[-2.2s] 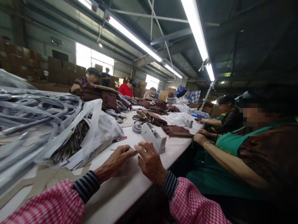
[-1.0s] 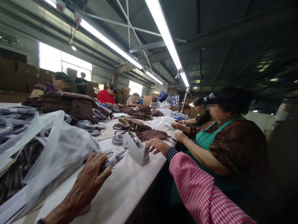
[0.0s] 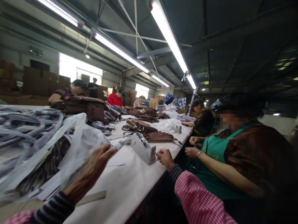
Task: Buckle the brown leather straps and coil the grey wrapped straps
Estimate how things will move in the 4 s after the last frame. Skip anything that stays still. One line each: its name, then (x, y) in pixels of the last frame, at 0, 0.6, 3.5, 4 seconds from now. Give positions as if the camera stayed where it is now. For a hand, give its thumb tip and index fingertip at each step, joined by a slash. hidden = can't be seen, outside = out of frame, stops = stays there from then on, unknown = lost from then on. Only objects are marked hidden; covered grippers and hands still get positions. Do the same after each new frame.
coiled grey wrapped strap: (117, 146) (126, 148) hidden hidden
piece of clear tape: (156, 154) (124, 151) hidden hidden
cardboard strip: (89, 198) (89, 198) (88, 198) (95, 183)
left hand: (117, 146)/(112, 156) (122, 151)/(119, 158) (76, 199)/(77, 200) (83, 188)/(85, 190)
right hand: (154, 155)/(159, 158) (125, 149)/(128, 156) (96, 207)/(92, 205) (102, 185)/(102, 191)

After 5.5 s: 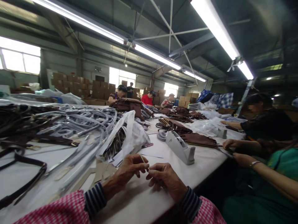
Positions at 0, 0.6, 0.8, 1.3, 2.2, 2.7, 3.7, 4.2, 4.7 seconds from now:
cardboard strip: (146, 167) (151, 171) (150, 170) (150, 169) (149, 172) (152, 178) (150, 177) (146, 171) (146, 182)
left hand: (150, 165)/(148, 164) (149, 167)/(148, 164) (148, 167)/(147, 167) (146, 162)/(145, 165) (149, 165)/(147, 163) (149, 166)/(147, 162) (148, 167)/(144, 158) (146, 167)/(143, 161) (145, 168)/(141, 178)
right hand: (148, 171)/(147, 173) (149, 168)/(146, 174) (149, 164)/(147, 176) (150, 160)/(149, 165) (149, 168)/(149, 174) (148, 172)/(148, 176) (150, 172)/(148, 176) (145, 176)/(148, 175) (139, 183)/(142, 186)

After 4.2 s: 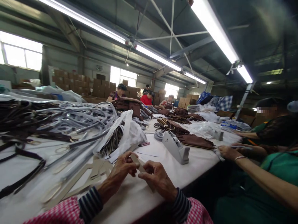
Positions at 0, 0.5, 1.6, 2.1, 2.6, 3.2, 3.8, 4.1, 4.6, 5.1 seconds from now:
cardboard strip: (141, 168) (139, 178) (135, 176) (137, 171) (141, 168) (142, 162) (144, 166) (147, 168) (143, 174) (138, 170)
cardboard strip: hidden hidden (148, 169) (146, 157) stops
left hand: (140, 164)/(138, 159) (139, 165)/(135, 174) (138, 162)/(133, 173) (139, 155)/(131, 166) (139, 156)/(137, 164) (141, 157)/(138, 166) (140, 154)/(136, 160) (142, 158)/(138, 164) (145, 161)/(143, 165) (132, 154)/(130, 151)
right hand: (139, 173)/(142, 172) (133, 178)/(136, 182) (143, 166)/(141, 172) (146, 159)/(150, 164) (148, 155)/(148, 156) (144, 168)/(148, 174) (148, 168)/(148, 167) (148, 163)/(148, 164) (147, 160)/(147, 168) (149, 165)/(151, 163)

